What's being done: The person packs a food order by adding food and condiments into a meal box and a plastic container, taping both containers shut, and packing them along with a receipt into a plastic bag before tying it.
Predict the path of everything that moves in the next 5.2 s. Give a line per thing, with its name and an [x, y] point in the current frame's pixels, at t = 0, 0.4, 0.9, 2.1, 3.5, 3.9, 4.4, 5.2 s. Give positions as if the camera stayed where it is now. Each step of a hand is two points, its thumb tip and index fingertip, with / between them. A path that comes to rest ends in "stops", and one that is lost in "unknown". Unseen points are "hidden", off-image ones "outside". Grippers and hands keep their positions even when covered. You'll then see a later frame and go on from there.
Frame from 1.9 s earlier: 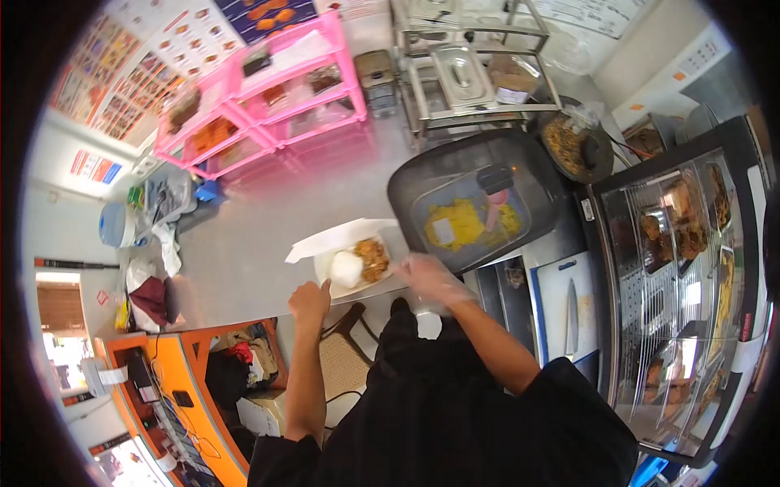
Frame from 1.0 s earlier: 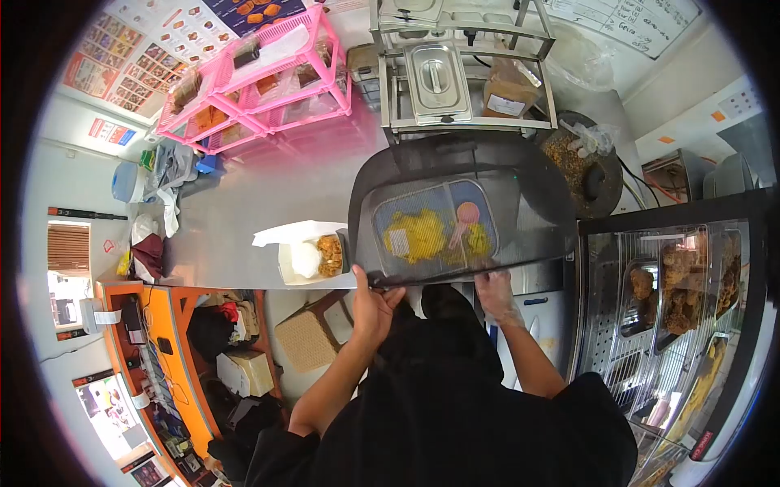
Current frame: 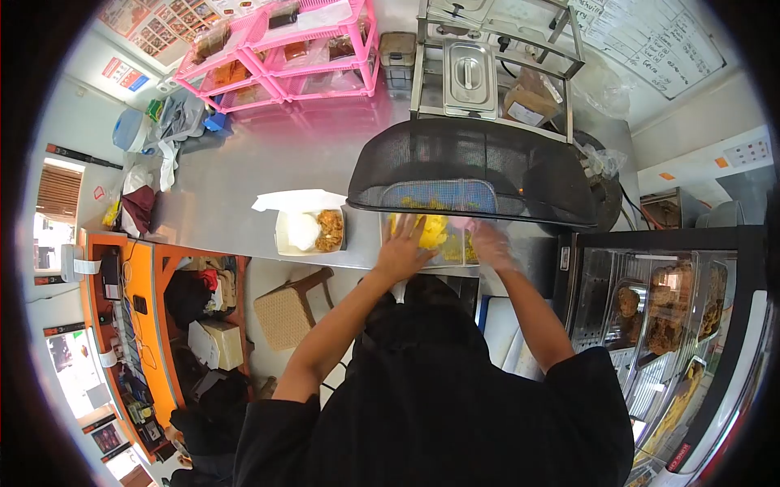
pink plastic scoop: [461, 223] [451, 225] [452, 228] [469, 254] [455, 253] [456, 238] [456, 232] [366, 243]
left hand: [435, 250]/[421, 218] [452, 253]/[430, 214] [451, 251]/[439, 216] [440, 245]/[438, 210] [454, 281]/[452, 230] [454, 284]/[454, 234] [458, 278]/[455, 238] [285, 236]/[282, 228]
right hand: [470, 226]/[473, 227] [463, 226]/[462, 221] [455, 221]/[464, 207] [485, 256]/[470, 244] [444, 268]/[453, 256] [450, 244]/[465, 260] [450, 230]/[458, 243] [386, 236]/[389, 260]

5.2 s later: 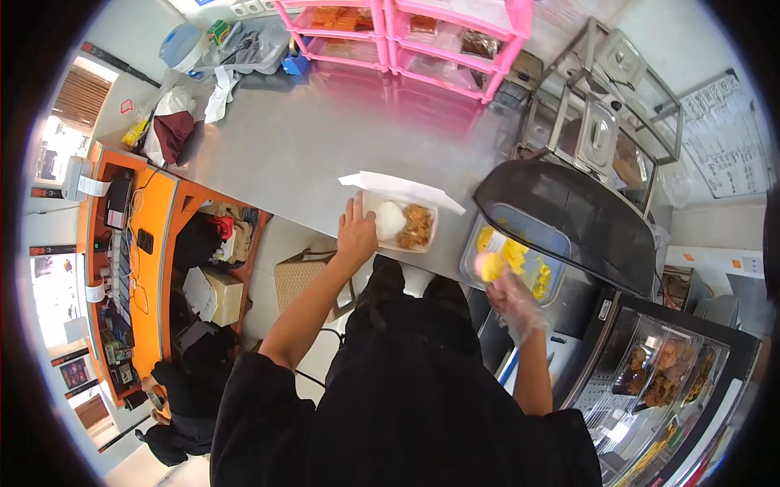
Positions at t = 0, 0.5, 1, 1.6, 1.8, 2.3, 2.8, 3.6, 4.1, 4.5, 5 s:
red and white paper meal box: [400, 219] [400, 218] [401, 216] [402, 217] [403, 216] [399, 219] [404, 223] [412, 225] stops
black mesh food cover: [569, 222] [569, 222] [569, 222] [569, 222] [569, 222] hidden hidden [532, 247] [530, 244] [528, 256] [528, 256]
pink plastic scoop: [490, 267] [407, 207] [365, 210] [358, 203] [364, 206] [378, 208] [541, 272] stops
left hand: [374, 224]/[372, 213] [363, 221]/[368, 217] [354, 226]/[357, 205] [360, 224]/[369, 206] [362, 222]/[371, 205] [361, 222]/[369, 212] [432, 286]/[441, 261] [507, 331]/[538, 329] [473, 331]/[502, 321] [497, 378]/[493, 367] [489, 390]/[484, 380]
right hand: [506, 264]/[499, 286] [410, 202]/[405, 219] [383, 228]/[368, 203] [362, 213]/[369, 210] [371, 211]/[374, 206] [396, 227]/[389, 201] [536, 279]/[540, 281] [554, 370]/[560, 361] [549, 343]/[545, 332] [546, 377]/[544, 353] [555, 363]/[561, 352]

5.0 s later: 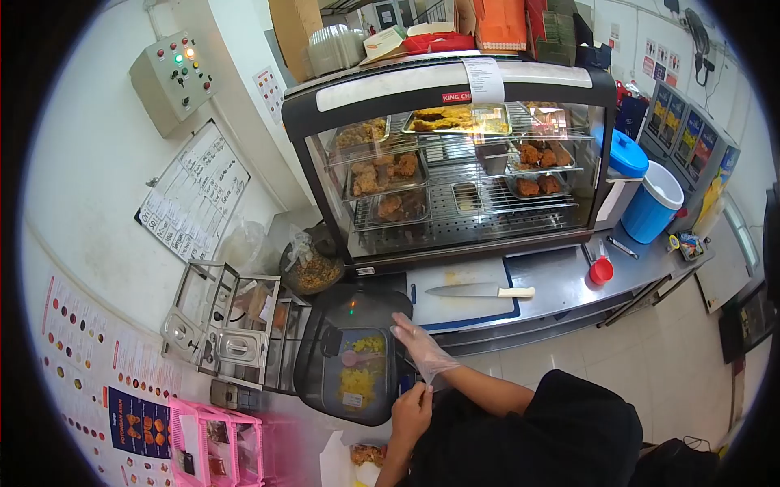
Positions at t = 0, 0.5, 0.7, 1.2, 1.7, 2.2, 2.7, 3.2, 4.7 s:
small packet of green condiment: hidden hidden hidden hidden hidden hidden hidden [212, 250] [220, 351]
left hand: [431, 389]/[426, 395] [395, 401]/[398, 401] [353, 393]/[357, 393] [240, 266]/[238, 259] [249, 265]/[248, 264] [253, 272]/[249, 270] [247, 261]/[240, 256] [211, 246]/[209, 245] [225, 357]/[215, 336]
right hand: [398, 329]/[392, 323] [431, 317]/[431, 311] [415, 324]/[413, 316] [378, 301]/[374, 298] [412, 281]/[410, 281] [420, 282]/[418, 283] [425, 279]/[423, 279] [422, 288]/[417, 288] [403, 314]/[399, 311]

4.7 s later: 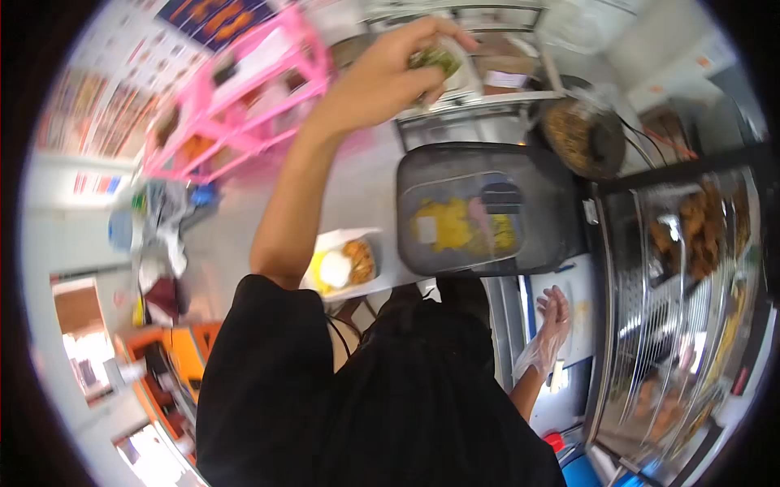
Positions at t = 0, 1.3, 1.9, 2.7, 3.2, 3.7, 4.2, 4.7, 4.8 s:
small packet of green condiment: [433, 60] [331, 250] [331, 250] [331, 250] [331, 250] [331, 250] hidden hidden hidden
orange sauce packet: hidden hidden hidden [214, 139] [292, 279] [341, 262] stops
left hand: [437, 88]/[467, 51] [504, 416]/[504, 401] [382, 341]/[371, 340] [188, 138]/[181, 133] [265, 278]/[275, 275] [335, 287]/[347, 278] [469, 319]/[474, 312] [452, 242]/[447, 244] [448, 289]/[449, 288]
right hand: [554, 300]/[555, 288] [564, 354]/[548, 342] [563, 313]/[569, 288] [430, 359]/[442, 344] [435, 360]/[436, 341] [502, 339]/[495, 325] [473, 277]/[474, 268] [446, 385]/[452, 353] [472, 396]/[489, 370]

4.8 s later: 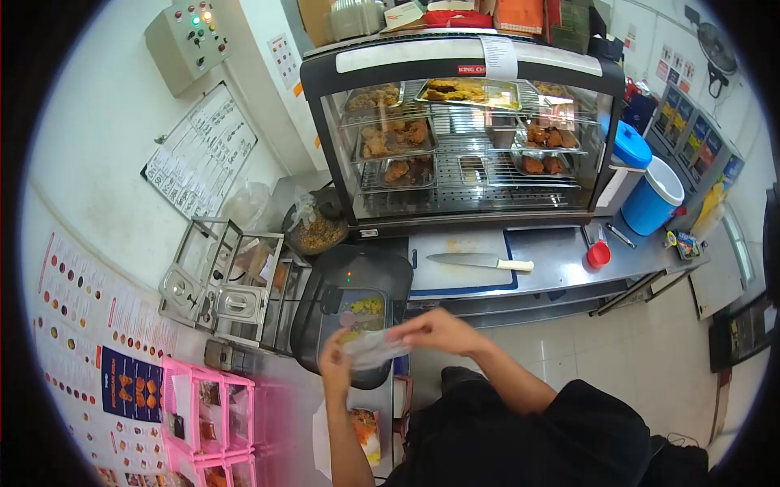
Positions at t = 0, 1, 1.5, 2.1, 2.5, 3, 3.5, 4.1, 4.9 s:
white paper receipt: [500, 57] hidden hidden [488, 48] [270, 363] outside stops
left hand: [351, 350]/[350, 349] [317, 401]/[302, 393] outside [286, 473]/[282, 469] outside outside outside outside outside
right hand: [405, 344]/[389, 329] [315, 229]/[308, 220] [384, 114]/[380, 95] [476, 62]/[479, 50] [303, 352]/[292, 341] outside outside outside outside

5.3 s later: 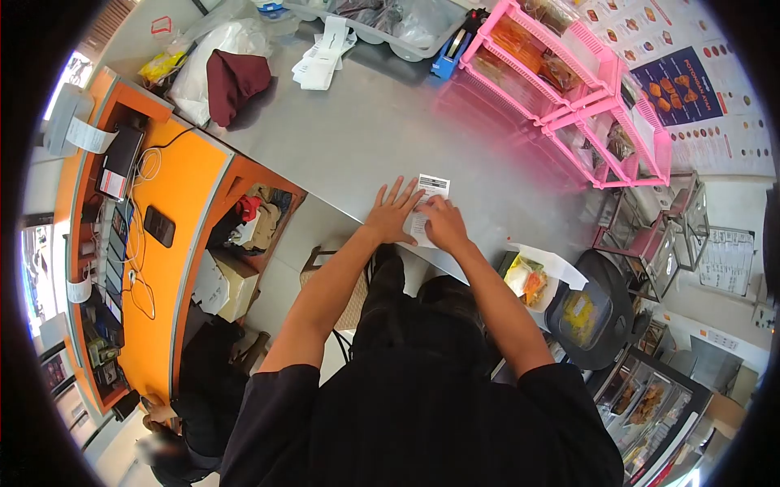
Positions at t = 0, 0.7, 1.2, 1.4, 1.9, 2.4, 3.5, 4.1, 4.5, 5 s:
red and white paper meal box: [534, 278] [534, 278] [534, 278] hidden hidden hidden [525, 283] [520, 267] [525, 246] [523, 243]
white paper receipt: [429, 207] [423, 212] [413, 280] [393, 239] [344, 87] [328, 51] [325, 59] stops
left hand: [412, 245]/[423, 191] [436, 252]/[415, 211] [405, 288]/[398, 276] [358, 237]/[362, 232] [321, 75]/[323, 80] [317, 29]/[313, 30] [588, 288]/[571, 280] [534, 286]/[530, 255] [553, 242]/[529, 217] [533, 260]/[513, 219]
right hand: [432, 223]/[419, 211] [437, 230]/[445, 223] [423, 281]/[422, 271] [405, 235]/[403, 224] [373, 82]/[374, 79] [347, 52]/[345, 44] [580, 288]/[576, 289] [542, 291]/[560, 284] [561, 261]/[567, 265] [550, 261]/[553, 263]

